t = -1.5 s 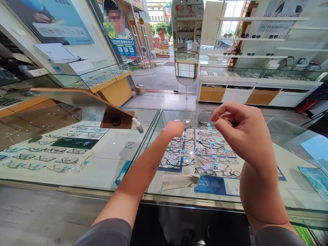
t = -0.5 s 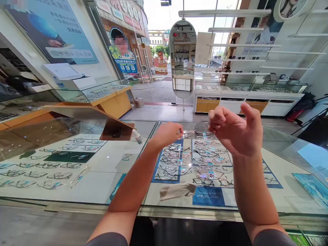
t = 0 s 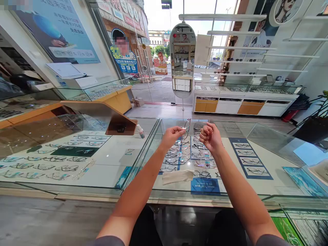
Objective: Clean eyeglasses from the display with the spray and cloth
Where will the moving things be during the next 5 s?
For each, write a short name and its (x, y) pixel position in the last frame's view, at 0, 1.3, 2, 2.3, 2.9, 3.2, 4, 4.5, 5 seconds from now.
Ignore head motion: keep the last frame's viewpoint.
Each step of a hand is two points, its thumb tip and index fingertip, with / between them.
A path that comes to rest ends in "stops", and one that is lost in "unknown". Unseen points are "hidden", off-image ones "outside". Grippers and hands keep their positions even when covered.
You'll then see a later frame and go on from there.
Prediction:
thin metal-framed eyeglasses: (187, 128) (190, 132) (189, 129) (187, 128) (188, 127) (191, 131) (192, 129) (178, 126) (185, 129)
left hand: (187, 131)/(184, 133) (189, 135)/(187, 137) (187, 134)/(186, 134) (185, 134)/(185, 134) (183, 132)/(184, 134) (189, 135)/(189, 137) (189, 135)/(187, 136) (175, 126)/(174, 128) (185, 132)/(184, 134)
right hand: (205, 123)/(211, 134) (195, 133)/(202, 143) (190, 137)/(192, 138) (193, 134)/(194, 136) (202, 131)/(203, 130) (191, 136)/(193, 133) (197, 137)/(198, 128) (194, 137)/(196, 139) (186, 142)/(187, 135)

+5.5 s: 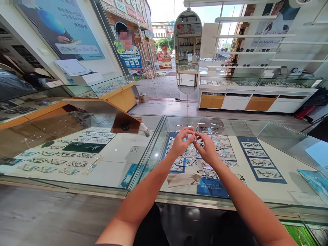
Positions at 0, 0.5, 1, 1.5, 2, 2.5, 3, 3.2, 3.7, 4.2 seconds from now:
thin metal-framed eyeglasses: (197, 133) (204, 129) (205, 128) (191, 144) (190, 147) (191, 146) (195, 142) stops
small spray bottle: (145, 130) (144, 128) (156, 130) (174, 133) (184, 137) (184, 136) (188, 140) (186, 137) (145, 126) (142, 129)
left hand: (193, 134)/(193, 135) (149, 125)/(141, 124) unknown
right hand: (194, 141)/(193, 135) (201, 136)/(201, 129) (202, 135)/(200, 130) (196, 140)/(191, 137) (194, 141)/(188, 141) (196, 140)/(189, 140) (200, 135)/(194, 132) (201, 134)/(195, 132) stops

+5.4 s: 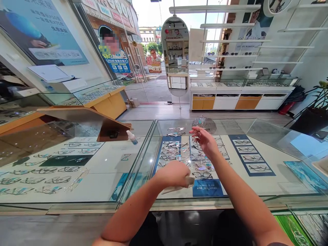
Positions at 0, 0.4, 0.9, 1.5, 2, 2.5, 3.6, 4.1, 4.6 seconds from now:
thin metal-framed eyeglasses: (195, 131) (196, 129) (192, 135) (183, 140) (183, 142) stops
beige cleaning cloth: (184, 182) (189, 172) (178, 146) (177, 143) (176, 146) (176, 146) (178, 144) stops
left hand: (187, 188)/(183, 183) (195, 162)/(192, 170) (177, 130)/(180, 133) (177, 130)/(180, 134) (183, 134)/(183, 140) (185, 138)/(183, 140) (184, 135)/(183, 140) (181, 137)/(183, 137) (181, 134)/(182, 140)
right hand: (199, 131)/(193, 129) (200, 131)/(193, 129) (198, 133)/(192, 131) (191, 140)/(183, 141) (189, 141)/(182, 145) (188, 141)/(183, 147) (183, 146)/(180, 153) (186, 143)/(180, 150) (183, 146)/(179, 153)

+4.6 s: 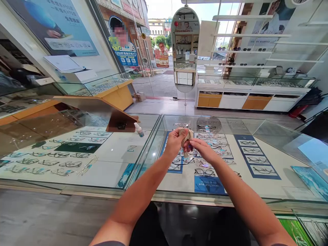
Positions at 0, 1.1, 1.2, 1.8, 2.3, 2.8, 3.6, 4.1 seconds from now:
thin metal-framed eyeglasses: (188, 139) (195, 134) (195, 134) (195, 137) stops
beige cleaning cloth: (186, 137) (195, 146) (195, 146) (196, 145) (194, 146) (192, 147) stops
left hand: (188, 129)/(188, 136) (196, 136)/(198, 141) (197, 137)/(199, 142) (201, 145)/(200, 138) (202, 143)/(199, 139) (198, 137)/(197, 140) (197, 142)/(199, 140) (199, 139)/(199, 138)
right hand: (189, 142)/(184, 148) (201, 130)/(195, 131) (201, 130)/(194, 132) (200, 131)/(194, 131) (199, 131)/(192, 132) (195, 134)/(188, 133) (199, 133)/(193, 132) (197, 134)/(190, 134)

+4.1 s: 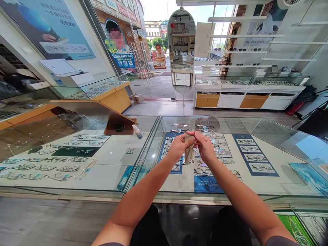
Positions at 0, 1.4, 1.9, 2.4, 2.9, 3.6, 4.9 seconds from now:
thin metal-framed eyeglasses: (192, 137) (193, 137) (197, 129) (205, 127) (193, 130) (206, 122) (201, 108)
beige cleaning cloth: (190, 148) (188, 149) (187, 135) (198, 138) (185, 130) (164, 133) hidden
left hand: (197, 139)/(197, 138) (191, 133)/(196, 136) (186, 128)/(188, 130) (200, 142)/(203, 146) (183, 127)/(187, 127) (161, 123)/(164, 123) (197, 114)/(190, 95)
right hand: (194, 134)/(188, 134) (195, 134)/(192, 134) (197, 131)/(196, 133) (203, 130)/(200, 129) (192, 138)/(192, 139) (203, 130)/(201, 133) (220, 102)/(212, 99)

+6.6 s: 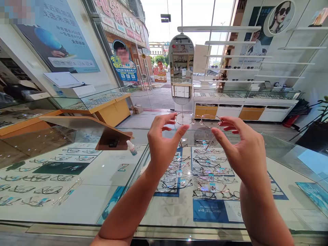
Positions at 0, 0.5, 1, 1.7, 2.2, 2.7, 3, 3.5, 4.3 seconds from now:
thin metal-framed eyeglasses: (197, 123) (198, 120) (199, 121) (197, 124) (194, 129) (193, 130) (193, 131) (195, 121) (194, 116)
left hand: (188, 125)/(178, 115) (185, 123)/(177, 114) (187, 123)/(178, 114) (191, 128)/(178, 119) (193, 130)/(179, 120) (194, 131)/(180, 120) (193, 131)/(180, 120) (188, 125)/(177, 116) (183, 122)/(175, 114)
right hand: (213, 129)/(218, 120) (215, 129)/(217, 119) (215, 128)/(217, 117) (211, 129)/(215, 118) (210, 130)/(214, 120) (209, 131)/(212, 121) (208, 131)/(210, 124) (212, 129)/(214, 117) (209, 132)/(212, 111)

